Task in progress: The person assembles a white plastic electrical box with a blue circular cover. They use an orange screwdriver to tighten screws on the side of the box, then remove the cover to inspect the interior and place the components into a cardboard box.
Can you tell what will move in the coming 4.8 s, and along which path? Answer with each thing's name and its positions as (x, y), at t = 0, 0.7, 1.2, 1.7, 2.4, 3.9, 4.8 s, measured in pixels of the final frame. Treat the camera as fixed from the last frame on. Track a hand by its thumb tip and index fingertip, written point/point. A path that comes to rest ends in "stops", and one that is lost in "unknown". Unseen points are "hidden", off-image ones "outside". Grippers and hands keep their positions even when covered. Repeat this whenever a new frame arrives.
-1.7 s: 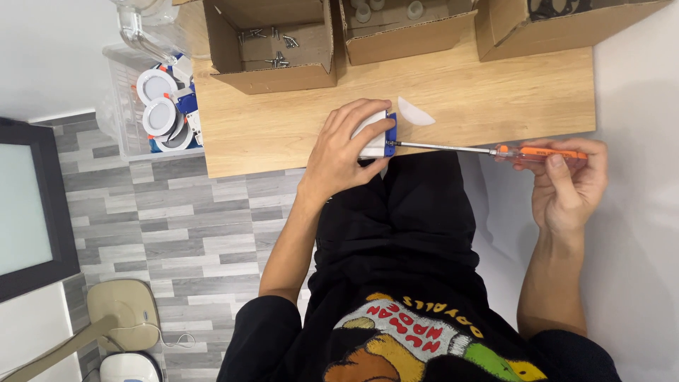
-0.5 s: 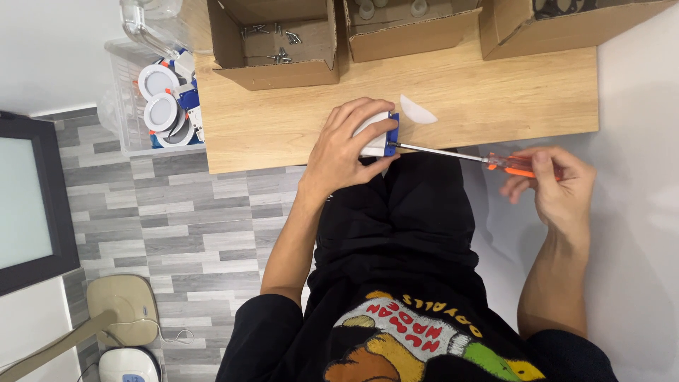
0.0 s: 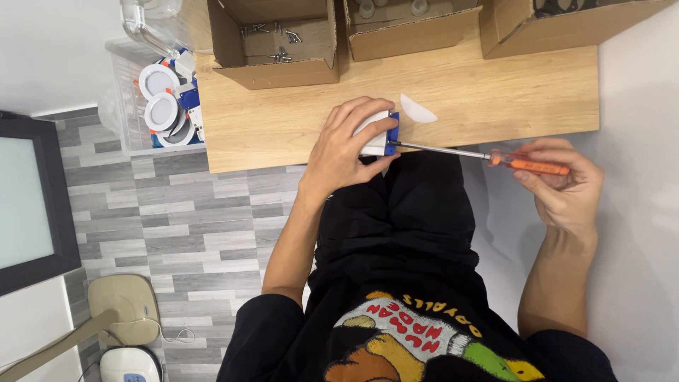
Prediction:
left hand: (400, 149)/(394, 126) (400, 149)/(395, 124) (399, 149)/(394, 124) (399, 149)/(392, 124) (399, 149)/(392, 123) (386, 144)/(391, 124) (399, 139)/(396, 135)
right hand: (516, 175)/(534, 159) (516, 175)/(533, 155) (524, 169)/(536, 158) (522, 165)/(521, 163) (526, 161)/(524, 157) (517, 173)/(531, 151) (531, 172)/(542, 166)

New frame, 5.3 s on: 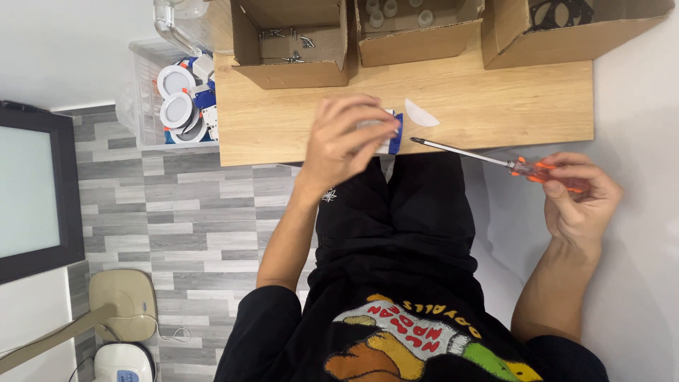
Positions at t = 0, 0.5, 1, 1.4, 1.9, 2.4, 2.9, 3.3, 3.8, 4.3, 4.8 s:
orange-handled screwdriver: (507, 164) (512, 155) (507, 155) (503, 156) (495, 155) (492, 158) stops
blue circular socket cover: (396, 134) (396, 134) (398, 129) (398, 124) (399, 124) (401, 123) (401, 124) stops
left hand: (390, 132)/(398, 127) (323, 61)/(309, 69) (404, 152)/(390, 113) (403, 140)/(392, 121) (403, 139)/(398, 126) (398, 138)/(401, 127) (397, 138)/(403, 127) stops
right hand: (548, 182)/(557, 176) (544, 180)/(559, 169) (565, 163)/(567, 158) (561, 165)/(565, 158) (550, 162)/(554, 156) (544, 154)/(530, 168) (520, 177)/(538, 164) (536, 148)/(520, 157) (523, 172)/(541, 156) (525, 167)/(540, 154) (531, 149)/(527, 153)

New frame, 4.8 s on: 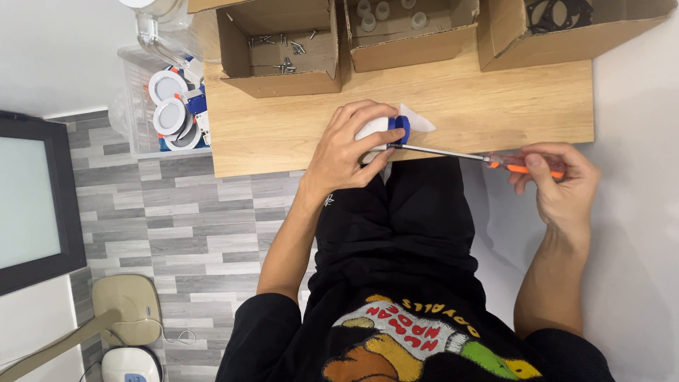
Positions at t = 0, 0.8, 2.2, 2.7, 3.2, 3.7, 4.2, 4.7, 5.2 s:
orange-handled screwdriver: (486, 159) (488, 160) (491, 156) (501, 155) (512, 151) (522, 142) (519, 152) (504, 159) (496, 158)
left hand: (391, 145)/(402, 135) (388, 147)/(402, 134) (389, 143)/(404, 136) (398, 137)/(404, 132) (381, 120)/(381, 118) (345, 109)/(335, 107) (405, 162)/(385, 123) (399, 154)/(391, 136) (398, 157)/(395, 139)
right hand: (529, 152)/(525, 155) (525, 156)/(530, 152) (536, 147)/(533, 147) (545, 165)/(553, 157) (562, 165)/(572, 160) (563, 165)/(577, 159) (579, 163)/(586, 154) (562, 164)/(571, 156) (555, 158)/(560, 154)

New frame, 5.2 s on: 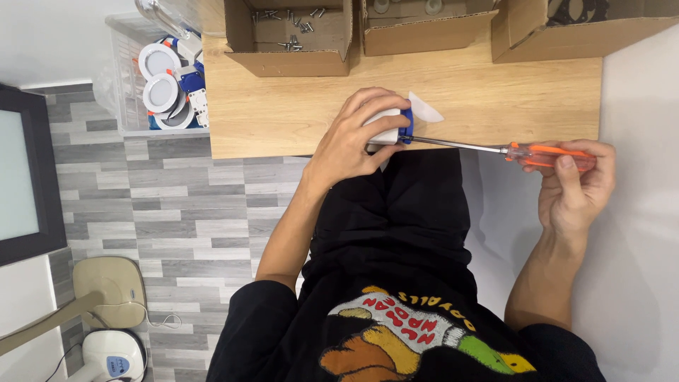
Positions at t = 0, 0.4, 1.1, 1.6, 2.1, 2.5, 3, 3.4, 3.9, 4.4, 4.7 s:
orange-handled screwdriver: (504, 151) (499, 154) (496, 152) (494, 153) (496, 154) (492, 151) (492, 154) (495, 154) (487, 165) stops
left hand: (408, 144)/(407, 125) (404, 143)/(410, 127) (403, 143)/(412, 127) (403, 144)/(413, 130) (409, 146)/(419, 127) (409, 144)/(419, 127) (409, 144)/(418, 127) (408, 144)/(414, 127) (394, 140)/(405, 128) (399, 133)/(404, 123) (395, 131)/(403, 121)
right hand: (564, 153)/(569, 149) (548, 150)/(547, 158) (529, 170)/(549, 166) (534, 158)/(538, 153) (553, 149)/(530, 149) (527, 161)/(535, 147) (538, 154)/(532, 149) (527, 167)/(536, 153) (523, 173)/(530, 165) (529, 162)/(523, 163) (523, 176)/(537, 163)

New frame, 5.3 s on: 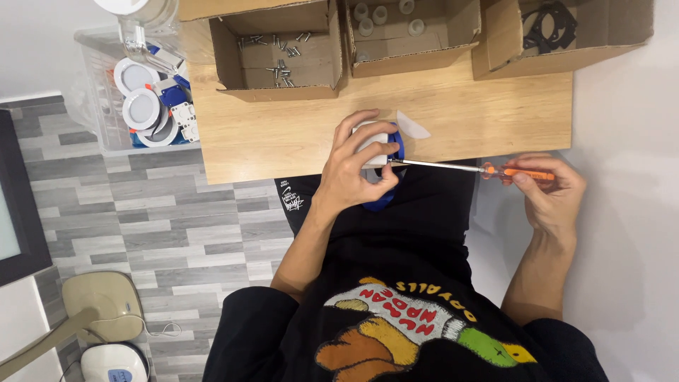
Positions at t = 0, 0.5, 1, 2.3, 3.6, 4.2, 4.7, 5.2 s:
orange-handled screwdriver: (480, 170) (479, 168) (482, 166) (494, 168) (482, 133) (475, 127) (483, 127) (492, 125)
white plastic electrical box: (373, 149) (373, 150) (374, 149) (375, 143) (381, 145) (370, 155) (379, 156) (388, 148)
left hand: (385, 163)/(395, 152) (387, 159)/(396, 151) (392, 157)/(400, 150) (402, 151)/(402, 146) (403, 164)/(403, 121) (404, 170)/(399, 135) (405, 171)/(400, 129) (396, 167)/(402, 134)
right hand: (514, 174)/(520, 167) (521, 161)/(516, 161) (525, 171)/(515, 153) (534, 174)/(534, 166) (504, 146)/(510, 143) (503, 142)/(499, 140) (500, 139)/(518, 126) (448, 166)/(457, 152)

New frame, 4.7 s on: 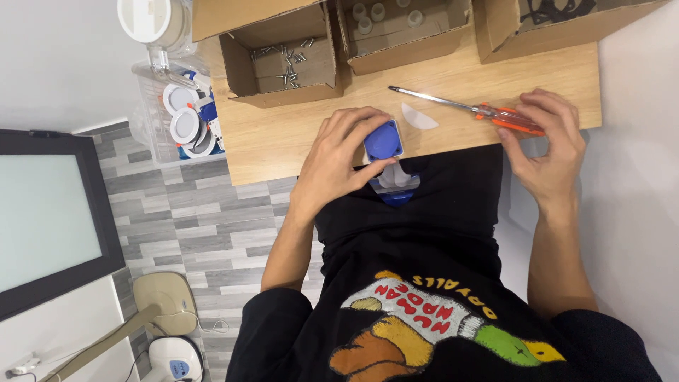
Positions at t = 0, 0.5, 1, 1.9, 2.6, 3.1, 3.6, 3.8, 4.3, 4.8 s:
orange-handled screwdriver: (473, 109) (476, 106) (476, 106) (476, 106) (476, 106) (476, 106) (471, 103) (471, 105) (507, 35) outside
white plastic electrical box: (376, 149) (386, 140) (381, 135) stops
blue circular socket cover: (383, 141) (381, 136) (391, 171) (403, 203) (337, 190) (330, 187) (334, 183) (326, 182) (78, 237) outside
black rubber gasket: hidden hidden (390, 170) (405, 193) (587, 48) hidden hidden hidden hidden hidden
left hand: (397, 160)/(388, 119) (391, 157)/(393, 124) (404, 195)/(385, 171) (410, 225)/(399, 193) (326, 203)/(335, 170) (309, 193)/(333, 165) (311, 183)/(337, 165) (295, 182)/(329, 167) outside/(49, 240) outside
right hand: (502, 122)/(519, 106) (446, 154)/(453, 138) (419, 155)/(412, 135) (423, 182)/(411, 178) (642, 42)/(638, 38) (614, 1)/outside (441, 105)/(437, 96) (452, 100)/(439, 96) (512, 42)/(505, 18) outside

